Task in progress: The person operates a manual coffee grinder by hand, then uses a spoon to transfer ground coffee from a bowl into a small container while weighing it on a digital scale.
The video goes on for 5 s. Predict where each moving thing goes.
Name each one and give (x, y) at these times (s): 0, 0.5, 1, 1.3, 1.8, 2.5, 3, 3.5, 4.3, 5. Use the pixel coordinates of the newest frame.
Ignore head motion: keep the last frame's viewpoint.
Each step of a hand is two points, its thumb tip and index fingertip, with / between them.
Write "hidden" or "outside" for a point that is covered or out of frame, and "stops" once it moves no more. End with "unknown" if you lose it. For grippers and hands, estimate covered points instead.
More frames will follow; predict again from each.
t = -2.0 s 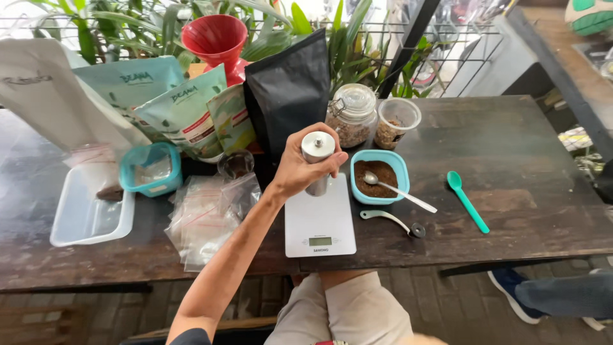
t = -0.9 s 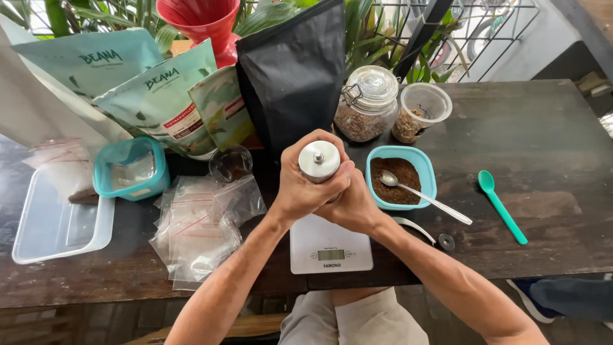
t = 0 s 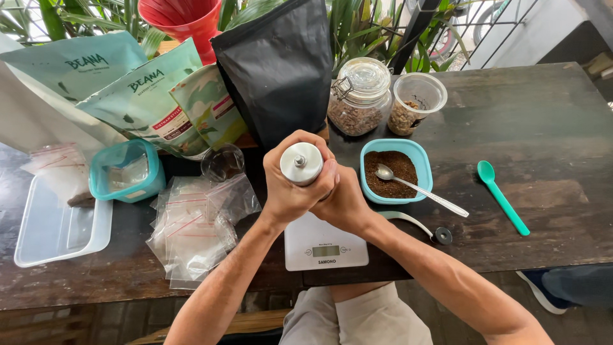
steel coffee grinder body: (303, 168) (300, 165) (299, 166) (299, 165) (299, 165) (277, 156) (282, 158) (292, 163) stops
steel grinder catch cup: (323, 193) (321, 192) (322, 192) (322, 192) (321, 191) (308, 185) (313, 186) (319, 191) stops
left hand: (335, 162)/(331, 162) (333, 160)/(329, 160) (334, 161)/(328, 159) (332, 160)/(326, 158) (331, 157)/(326, 157) (308, 141)/(303, 145) (316, 146)/(309, 148) (326, 153)/(318, 154) stops
right hand: (296, 191)/(310, 175) (294, 197)/(310, 180) (293, 194)/(308, 176) (295, 194)/(311, 176) (294, 195)/(311, 173) (295, 196)/(307, 144) (300, 200)/(301, 168) (296, 203)/(305, 172) (297, 202)/(305, 181) (294, 200)/(306, 174)

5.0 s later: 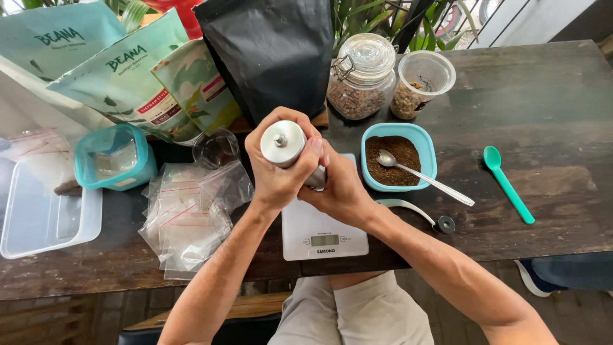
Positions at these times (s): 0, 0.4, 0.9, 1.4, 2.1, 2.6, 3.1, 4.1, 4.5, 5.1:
steel coffee grinder body: (286, 149) (286, 148) (286, 149) (290, 150) (276, 144) (275, 144) (276, 136) (237, 132) (246, 182) (268, 198)
steel grinder catch cup: (315, 177) (314, 178) (315, 178) (318, 177) (310, 168) (308, 170) (304, 166) (304, 159) stops
left hand: (322, 138)/(316, 139) (320, 135)/(314, 138) (321, 137)/(314, 139) (325, 137)/(315, 139) (308, 128)/(301, 131) (308, 124)/(301, 128) (306, 117)/(301, 120) (229, 112)/(236, 96) (269, 169)/(245, 163) (290, 190)/(258, 189)
right hand: (292, 188)/(305, 161) (290, 188)/(305, 159) (291, 188)/(304, 159) (297, 183)/(306, 150) (293, 179)/(313, 122) (293, 180)/(301, 138) (291, 183)/(298, 158) (298, 179)/(299, 145) (298, 176)/(302, 142) (295, 173)/(301, 141)

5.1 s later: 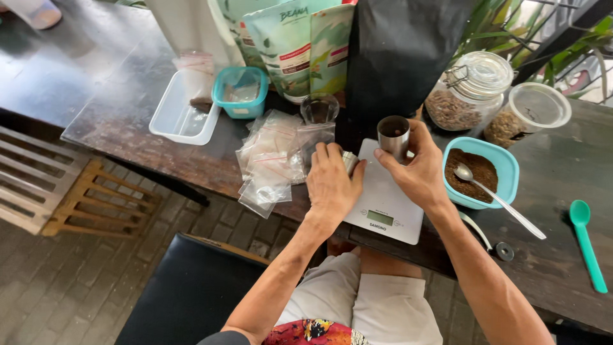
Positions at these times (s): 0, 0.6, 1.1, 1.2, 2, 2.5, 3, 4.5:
steel grinder catch cup: (394, 138) (396, 137) (395, 136) (395, 138) (424, 132) (514, 105) (489, 103) (455, 113)
small clear zip bag: hidden hidden (277, 160) (277, 159) (327, 140) (430, 120) (421, 135) (414, 128)
left hand: (366, 166)/(341, 154) (364, 178)/(335, 162) (289, 168)/(260, 147) (289, 164)/(259, 141) (333, 129)/(322, 119) (442, 110)/(442, 85) (432, 127)/(421, 102) (435, 144)/(433, 109)
right hand: (380, 151)/(396, 126) (382, 150)/(400, 127) (381, 151)/(399, 126) (381, 151)/(399, 125) (401, 142)/(416, 121) (481, 105)/(518, 77) (463, 115)/(498, 79) (445, 123)/(461, 94)

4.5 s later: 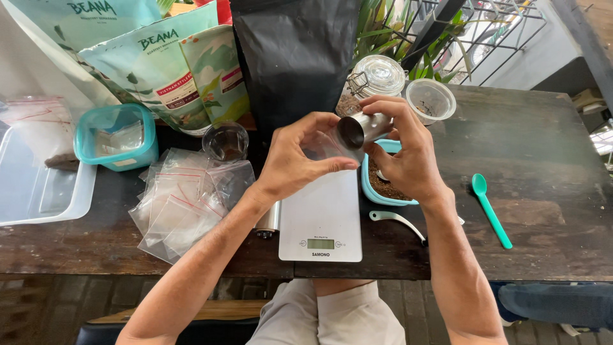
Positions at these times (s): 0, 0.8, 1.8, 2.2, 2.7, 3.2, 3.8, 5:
small clear zip bag: (329, 149) (322, 152) (320, 141) (318, 140) (322, 138) stops
left hand: (352, 162)/(341, 125) (343, 140)/(340, 131) (346, 157)/(337, 112) (347, 153)/(337, 109) (342, 147)/(338, 110) stops
right hand: (357, 139)/(364, 110) (354, 140)/(360, 110) (353, 141)/(357, 102) (350, 145)/(355, 105) (370, 131)/(387, 91) (368, 130)/(392, 108) stops

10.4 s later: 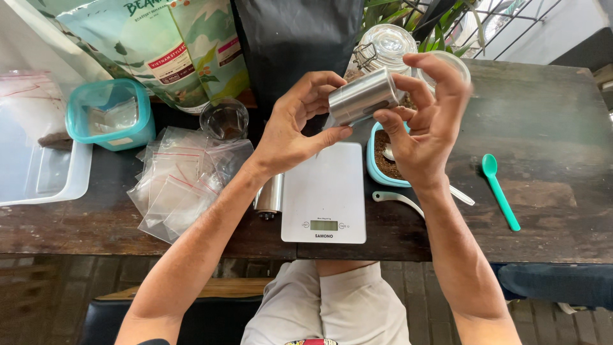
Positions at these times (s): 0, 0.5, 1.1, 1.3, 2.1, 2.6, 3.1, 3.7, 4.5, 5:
steel grinder catch cup: (363, 97) (362, 97) (361, 98) (361, 98) (364, 99) (365, 112) (336, 159) stops
small clear zip bag: (324, 123) (324, 124) (323, 126) (323, 126) (324, 128) (316, 108) (327, 112) (339, 116) outside (33, 120)
left hand: (352, 133)/(344, 88) (353, 133)/(344, 87) (354, 134)/(343, 90) (354, 134)/(344, 90) (353, 133)/(344, 89) (330, 104)/(324, 62) (333, 111)/(328, 70) (329, 96)/(349, 61) outside (0, 114)/(5, 106)
right hand: (380, 108)/(405, 77) (380, 108)/(401, 80) (379, 107)/(399, 80) (378, 106)/(395, 84) (366, 116)/(388, 69) (357, 137)/(369, 93) (335, 182)/(334, 146) (346, 109)/(348, 93) (348, 130)/(356, 98) (337, 135)/(339, 111)

